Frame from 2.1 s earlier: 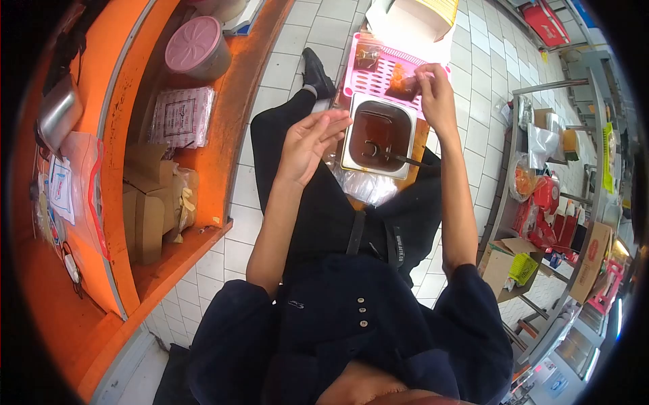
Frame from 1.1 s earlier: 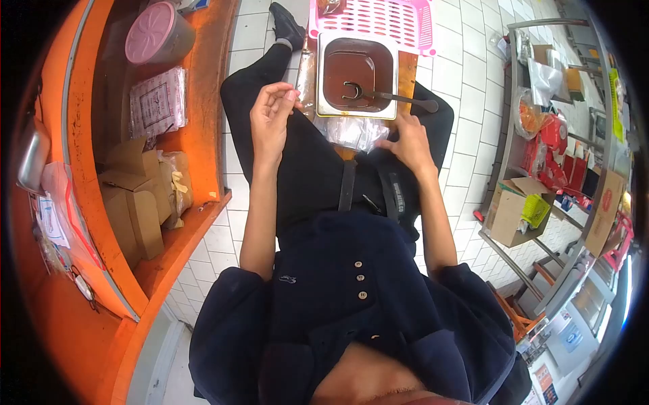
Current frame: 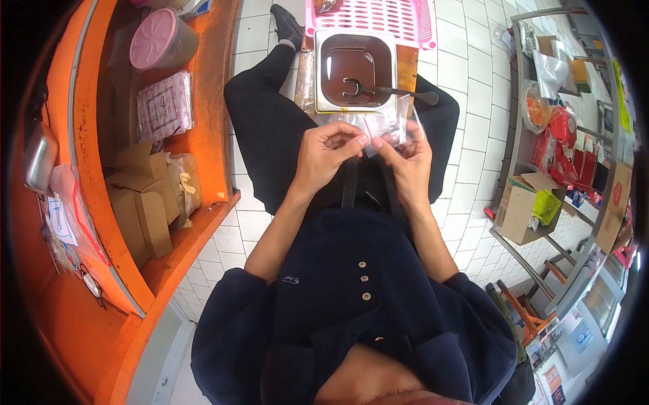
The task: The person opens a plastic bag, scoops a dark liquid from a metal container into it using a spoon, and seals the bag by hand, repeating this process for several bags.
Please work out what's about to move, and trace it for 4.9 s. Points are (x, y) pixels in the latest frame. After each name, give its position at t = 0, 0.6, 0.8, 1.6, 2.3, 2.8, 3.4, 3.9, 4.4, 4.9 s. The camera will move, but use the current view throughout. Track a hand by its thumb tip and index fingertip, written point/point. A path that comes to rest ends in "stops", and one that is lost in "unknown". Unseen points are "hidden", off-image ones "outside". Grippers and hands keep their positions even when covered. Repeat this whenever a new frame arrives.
small clear zip bag: (388, 124) (379, 152) (370, 141) (364, 166) (354, 150) (309, 137) (316, 134) (315, 133) (306, 110) (309, 105)
black-handled ladle spoon: (389, 91) (389, 91) (389, 91) (389, 91) (389, 91) (377, 94) (372, 94) (359, 84) stops
left hand: (365, 139)/(366, 137) (379, 155)/(372, 153) (370, 152)/(358, 150) (377, 159)/(376, 132) (363, 168)/(362, 131) (310, 128)/(312, 111) (310, 117)/(320, 107) (312, 117)/(322, 106) (299, 89)/(311, 76) (305, 84)/(316, 72)
right hand: (374, 142)/(387, 126) (380, 154)/(386, 155) (375, 152)/(385, 157) (380, 175)/(376, 158) (366, 156)/(370, 142) (389, 99)/(396, 95) (394, 97)/(388, 97) (383, 92)/(373, 88) (380, 90)/(374, 83) (382, 93)/(377, 89)

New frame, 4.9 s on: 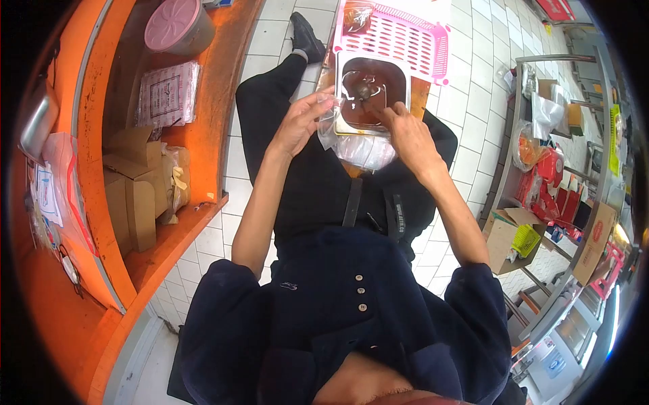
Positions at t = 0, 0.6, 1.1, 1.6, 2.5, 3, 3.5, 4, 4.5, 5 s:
small clear zip bag: (328, 123) (329, 123) (330, 125) (332, 126) (332, 125) (332, 125) (332, 126) (350, 114) (361, 115) (359, 112)
black-handled ladle spoon: (377, 105) (370, 108) (401, 95) (383, 115) (382, 114) (395, 95) (387, 124) (409, 91) (409, 121) (403, 128)
square steel container: (372, 94) (375, 94) (376, 96) (379, 98) (377, 98) (379, 98) (378, 97) (391, 99) (397, 100) (395, 107)
left hand: (330, 101)/(338, 91) (331, 102)/(343, 103) (331, 105)/(343, 98) (334, 107)/(346, 102) (334, 106)/(348, 103) (334, 107)/(348, 104) (333, 106)/(347, 103) (359, 102)/(368, 100) (374, 102)/(380, 91) (371, 104)/(377, 95)
right hand: (398, 122)/(393, 117) (386, 123)/(380, 117) (413, 106)/(414, 105) (397, 118)/(394, 115) (402, 125)/(396, 120) (412, 111)/(408, 102) (405, 127)/(399, 123) (434, 104)/(427, 95) (432, 123)/(427, 121) (425, 136)/(419, 135)

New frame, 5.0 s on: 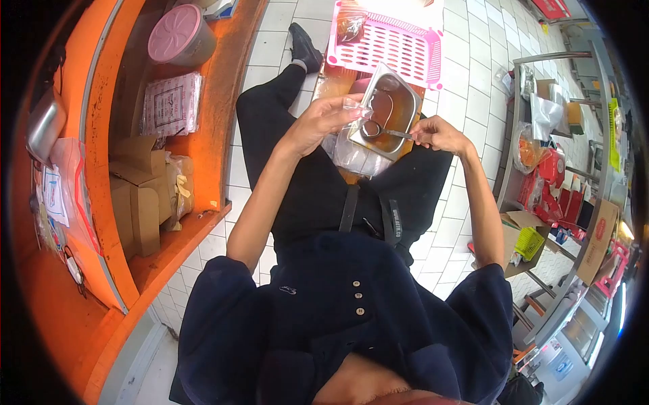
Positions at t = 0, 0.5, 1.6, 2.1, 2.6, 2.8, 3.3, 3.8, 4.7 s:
small clear zip bag: (351, 118) (325, 119) (347, 101) (379, 109) (380, 111) (381, 112) (382, 110) (379, 110) (353, 101)
black-handled ladle spoon: (398, 134) (403, 124) (419, 114) (424, 109) (422, 113) (422, 112) (425, 117) (423, 120) (402, 122)
square steel container: (385, 112) (366, 108) stops
left hand: (361, 111)/(369, 102) (332, 111)/(336, 100) (360, 116)/(351, 84) (392, 130)/(378, 97) (390, 132)/(379, 95) (392, 130)/(382, 93) (396, 128)/(389, 93) (390, 129)/(390, 91) (363, 118)/(354, 83)
right hand: (420, 141)/(414, 140) (421, 136)/(417, 136) (444, 130)/(438, 130) (452, 125)/(444, 124) (449, 127)/(443, 126) (448, 128)/(442, 125) (451, 131)/(444, 124) (448, 134)/(441, 127) (422, 125)/(420, 122)

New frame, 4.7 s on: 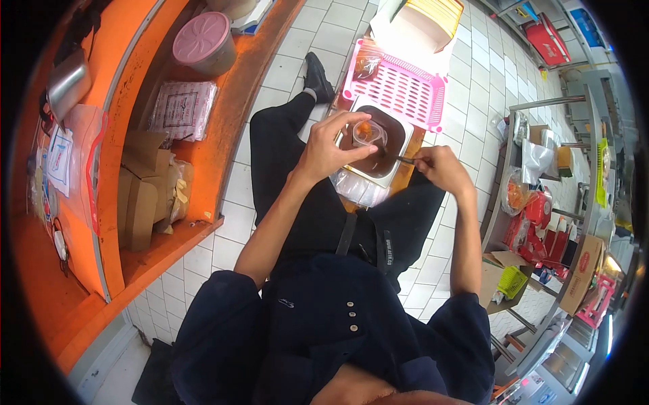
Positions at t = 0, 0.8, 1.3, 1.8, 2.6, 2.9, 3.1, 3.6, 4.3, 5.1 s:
small clear zip bag: (366, 134) (385, 146) (383, 152) (378, 131) (367, 78) stops
small clear zip bag: hidden hidden hidden hidden hidden hidden hidden (380, 214) (387, 182) (386, 204)
left hand: (374, 151)/(370, 118) (378, 142)/(378, 134) (375, 143)/(377, 137) (374, 140)/(375, 130) (311, 124)/(314, 125) (307, 117)/(312, 119) (310, 123)/(313, 120) (387, 224)/(388, 193) (381, 201)/(375, 194) (385, 187)/(380, 178)
right hand: (421, 163)/(420, 160) (398, 140)/(401, 131) (400, 151)/(403, 144) (404, 126)/(406, 125) (412, 74)/(408, 71) (402, 194)/(405, 190) (381, 194)/(389, 185) (391, 217)/(394, 204) (379, 202)/(385, 198) (391, 207)/(403, 212)

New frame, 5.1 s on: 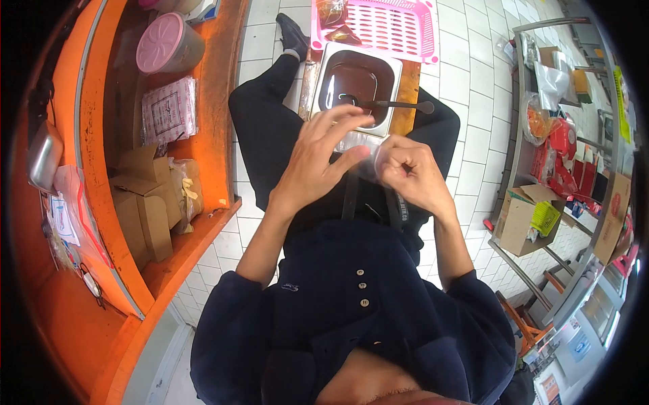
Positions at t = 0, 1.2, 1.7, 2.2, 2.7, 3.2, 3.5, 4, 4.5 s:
small clear zip bag: (343, 35) (341, 34) (332, 8) stops
small clear zip bag: (379, 160) (289, 119) (284, 115) (280, 117) (279, 120) (292, 113) (294, 131) (305, 130) (305, 133)
black-handled ladle spoon: (388, 104) (388, 104) (388, 104) (388, 104) (388, 104) (371, 92) (368, 80) (376, 99) (376, 107)
left hand: (369, 143)/(362, 133) (303, 127)/(291, 104) (298, 120)/(288, 100) (293, 122)/(284, 103) (291, 122)/(282, 104) (308, 125)/(290, 91) (299, 130)/(294, 108) (300, 113)/(310, 102) (299, 114)/(310, 103)
right hand: (386, 162)/(402, 165) (372, 46)/(359, 42) (340, 6)/(342, 1) (334, 3)/(337, 1) outside (384, 101)/(391, 102) (394, 88)/(388, 80) (394, 105)/(390, 106) (398, 108)/(393, 110)

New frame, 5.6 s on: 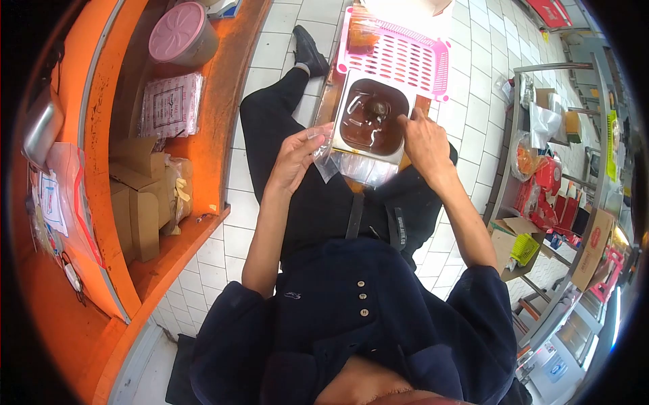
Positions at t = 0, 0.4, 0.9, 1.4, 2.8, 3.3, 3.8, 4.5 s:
small clear zip bag: (323, 154) (324, 153) (324, 154) (325, 154) (326, 155) (336, 149) (350, 145) (342, 147)
black-handled ladle spoon: (393, 115) (390, 114) (381, 137) (398, 127) (395, 117) (409, 116) (405, 129) (395, 143)
square steel container: (373, 117) (373, 118) (373, 116) (374, 116) (373, 116) (381, 117) (389, 121) (384, 123)
left hand: (323, 135)/(333, 125) (322, 135)/(333, 130) (322, 135)/(332, 129) (322, 136)/(332, 128) (323, 136)/(333, 130) (343, 138)/(345, 128) (360, 141)/(362, 132) (351, 145)/(355, 136)
right hand: (409, 131)/(404, 126) (407, 131)/(400, 126) (401, 138)/(393, 133) (414, 135)/(405, 130) (410, 129)/(402, 124) (429, 130)/(420, 117) (425, 140)/(421, 132) (415, 155)/(407, 154)

